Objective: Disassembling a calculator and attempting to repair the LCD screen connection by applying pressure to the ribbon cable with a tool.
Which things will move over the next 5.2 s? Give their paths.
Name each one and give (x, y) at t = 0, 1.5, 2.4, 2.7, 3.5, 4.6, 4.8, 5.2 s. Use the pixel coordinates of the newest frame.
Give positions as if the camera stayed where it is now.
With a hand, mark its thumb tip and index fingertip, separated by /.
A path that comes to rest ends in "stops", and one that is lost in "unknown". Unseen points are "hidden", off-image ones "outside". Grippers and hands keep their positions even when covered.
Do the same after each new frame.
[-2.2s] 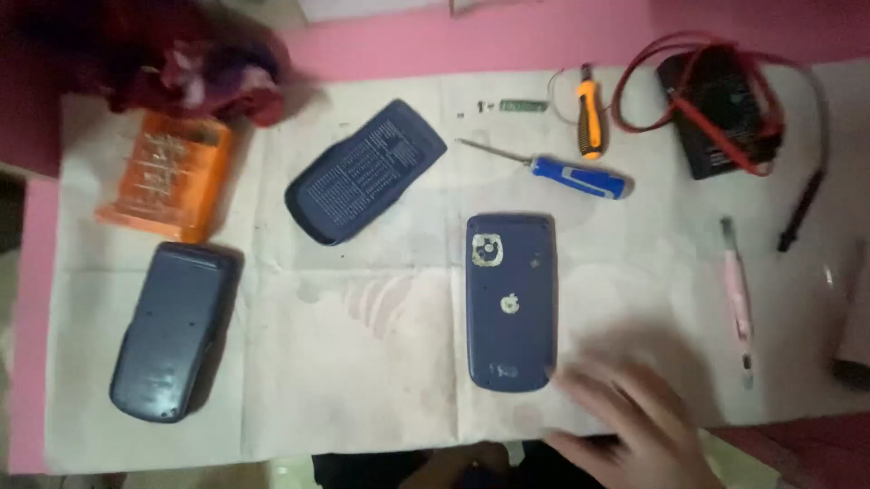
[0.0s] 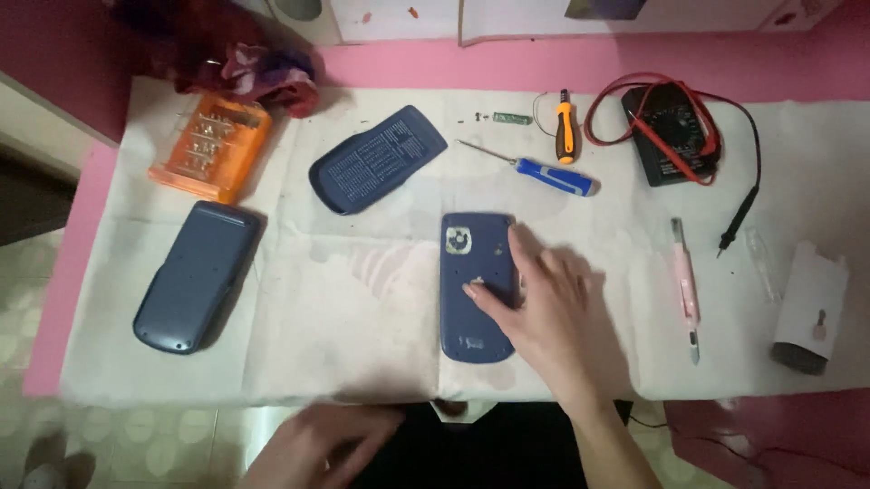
calculator body (front shell with keys): (477, 287) (449, 300) (456, 259) (455, 262) stops
dark blue calculator back panel with stickers: (477, 287) (449, 300) (456, 259) (455, 262) stops
blue-handled screwdriver: (537, 170) (605, 182) (572, 146) (569, 163) (578, 163) (560, 172) (557, 174) (551, 180)
left hand: (381, 431)/(359, 458) (488, 337)/(490, 278) (481, 291)/(491, 252) (485, 295)/(492, 252) (486, 298)/(494, 257) (486, 288)/(487, 262) stops
right hand: (470, 290)/(513, 224) (676, 130)/(651, 148) (608, 85)/(594, 94) (605, 114)/(600, 104) (627, 109)/(613, 103) (601, 140)/(610, 128) (601, 142)/(608, 132) (580, 153)/(592, 130)

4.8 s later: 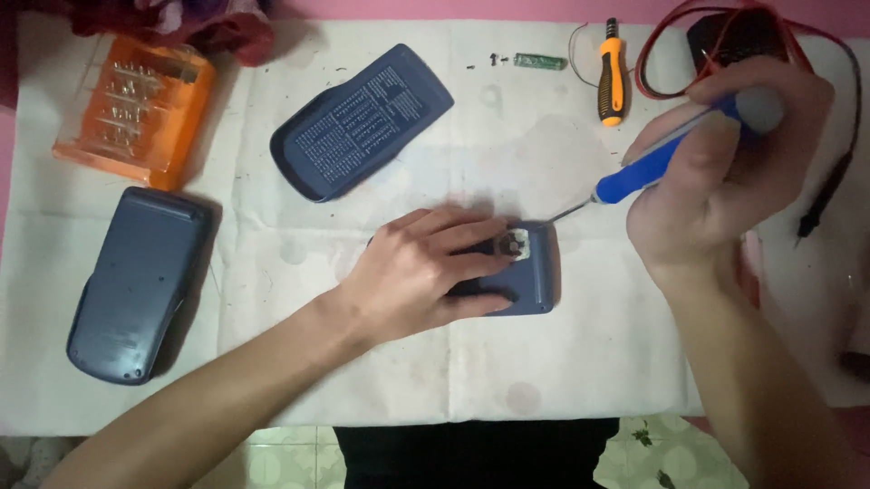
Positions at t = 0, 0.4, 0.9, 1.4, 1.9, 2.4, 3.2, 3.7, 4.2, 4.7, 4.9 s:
blue-handled screwdriver: (639, 173) (626, 178) (627, 153) (614, 175) (604, 179) (604, 164) (604, 150) (602, 152) (588, 148) (736, 112) (596, 193)
right hand: (718, 120)/(712, 94) (673, 134)/(683, 90) (682, 77)/(690, 67) (635, 142)/(636, 115) (606, 154)/(622, 137) (575, 155)/(606, 108) (665, 112)/(636, 75) (663, 117)/(591, 79) (635, 126)/(611, 74) (638, 115)/(681, 57) (547, 206)/(543, 197)

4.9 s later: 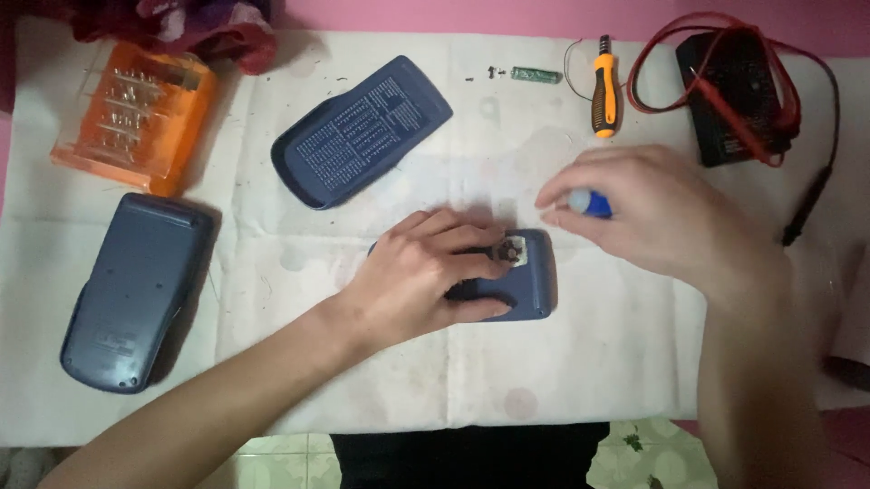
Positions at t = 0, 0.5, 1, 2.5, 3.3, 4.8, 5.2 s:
dark blue calculator back panel with stickers: (461, 276) (462, 276) (463, 276) (458, 279) (461, 279) (395, 169) (687, 80)
blue-handled screwdriver: (593, 204) (578, 219) (560, 240) (562, 224) (487, 70) (632, 136) (632, 136)
left hand: (504, 307)/(503, 273) (506, 307)/(503, 273) (507, 307)/(507, 272) (502, 311)/(506, 273) (484, 315)/(503, 272) (346, 141)/(343, 95) (492, 322)/(502, 206)
right hand: (546, 216)/(542, 207) (542, 232)/(542, 236) (576, 233)/(549, 242) (549, 234)/(550, 220) (488, 73)/(492, 77) (476, 160)/(457, 127) (762, 36)/(745, 43)

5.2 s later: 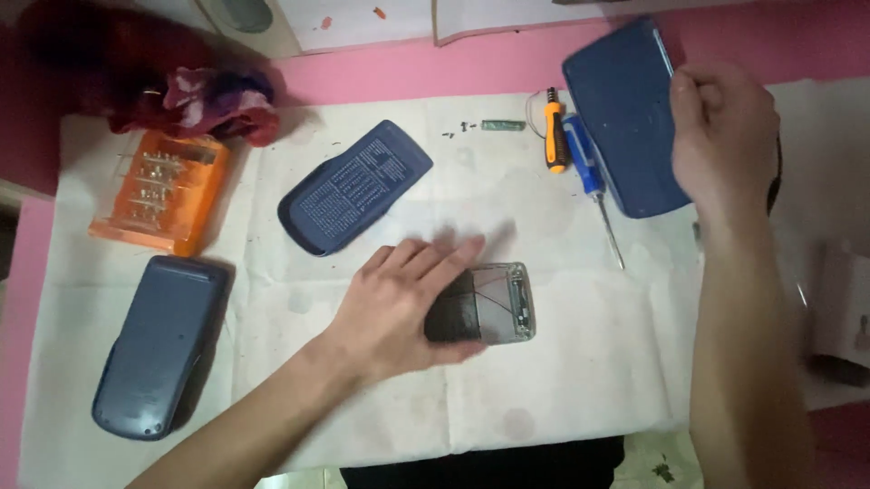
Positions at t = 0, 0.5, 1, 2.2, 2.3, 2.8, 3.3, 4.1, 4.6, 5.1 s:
calculator body (front shell with keys): (455, 306) (458, 299) (448, 302) (450, 304) (451, 302) (460, 320) (443, 320) (462, 315) stops
dark blue calculator back panel with stickers: (631, 118) (752, 76) (615, 108) (396, 134) stops
gray rubber keypad membrane: (449, 312) (449, 312) (449, 312) (449, 312) (449, 312) (449, 312) (449, 312) (449, 312) (449, 312) (438, 339)
left hand: (482, 345)/(479, 240) (482, 323)/(464, 233) (476, 303)/(419, 223) (428, 266)/(417, 243) (460, 323)/(454, 241) (480, 355)/(445, 248) (423, 261)/(416, 230) (429, 266)/(422, 238) (418, 280)/(415, 276) (410, 282)/(404, 277)
right hand: (683, 79)/(673, 85) (816, 70)/(809, 66) (631, 89)/(621, 76) (457, 179)/(436, 171) (473, 164)/(456, 165) (507, 147)/(462, 190) (458, 213)/(455, 217) (459, 245)/(450, 234) (477, 278)/(472, 267) (480, 303)/(467, 279)

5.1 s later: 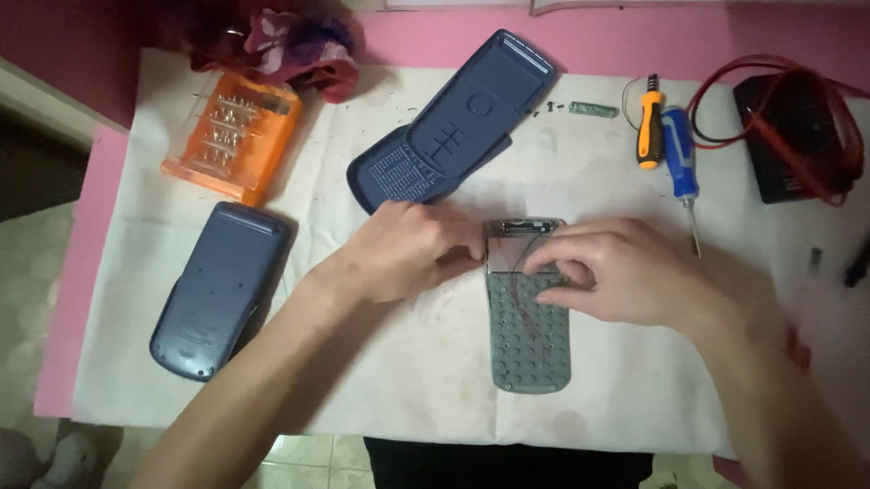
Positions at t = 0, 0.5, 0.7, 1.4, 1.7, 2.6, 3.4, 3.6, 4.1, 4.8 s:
gray rubber keypad membrane: (530, 331) (527, 336) (526, 337) (630, 311) (641, 272) stops
left hand: (474, 264)/(468, 258) (472, 260)/(466, 260) (476, 261)/(473, 258) (479, 261)/(479, 259) (480, 263)/(477, 260) (480, 322)/(459, 338) (516, 416)/(491, 343) (509, 412)/(485, 343) (513, 393)/(489, 343) (517, 389)/(493, 349)
right hand: (545, 297)/(534, 270) (549, 298)/(541, 288) (539, 302)/(549, 301) (642, 284)/(635, 274) (628, 251)/(616, 234) (589, 329)/(613, 307) (563, 395)/(554, 338) (567, 401)/(551, 342) (585, 375)/(574, 337) (551, 410)/(532, 374)

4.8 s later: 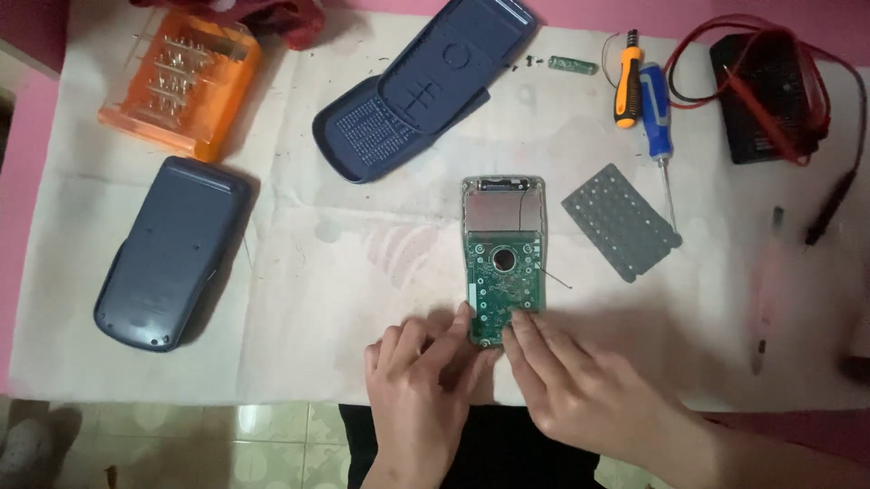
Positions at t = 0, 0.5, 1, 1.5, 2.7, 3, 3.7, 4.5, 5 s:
calculator body (front shell with keys): (504, 261) (508, 262) (502, 266) (506, 271) (506, 271) (506, 271) (506, 271) (483, 275) (422, 205)
dark blue calculator back panel with stickers: (457, 58) (457, 58) (457, 58) (457, 58) (453, 64) (452, 58) (428, 43) stops
dark blue slide cover with printed reference label: (381, 126) (381, 126) (381, 126) (381, 126) (394, 137) (388, 133) (338, 84) (321, 92) (321, 92)
green calculator circuit board with LCD: (506, 285) (506, 288) (507, 283) (560, 218) (727, 234) (730, 233) (744, 242) stops
left hand: (494, 348)/(470, 309) (496, 348)/(468, 311) (497, 317)/(509, 303) (556, 221)/(569, 204) (425, 160)/(384, 56) (420, 152)/(398, 92) (362, 116)/(375, 83) (501, 368)/(460, 258) (404, 293)/(393, 174)
right hand: (528, 366)/(510, 332) (519, 361)/(515, 340) (535, 347)/(537, 324) (571, 208)/(583, 188) (727, 182)/(756, 202) (737, 186)/(784, 211) (550, 209)/(534, 178) (523, 194)/(510, 187) (493, 123)/(477, 127)

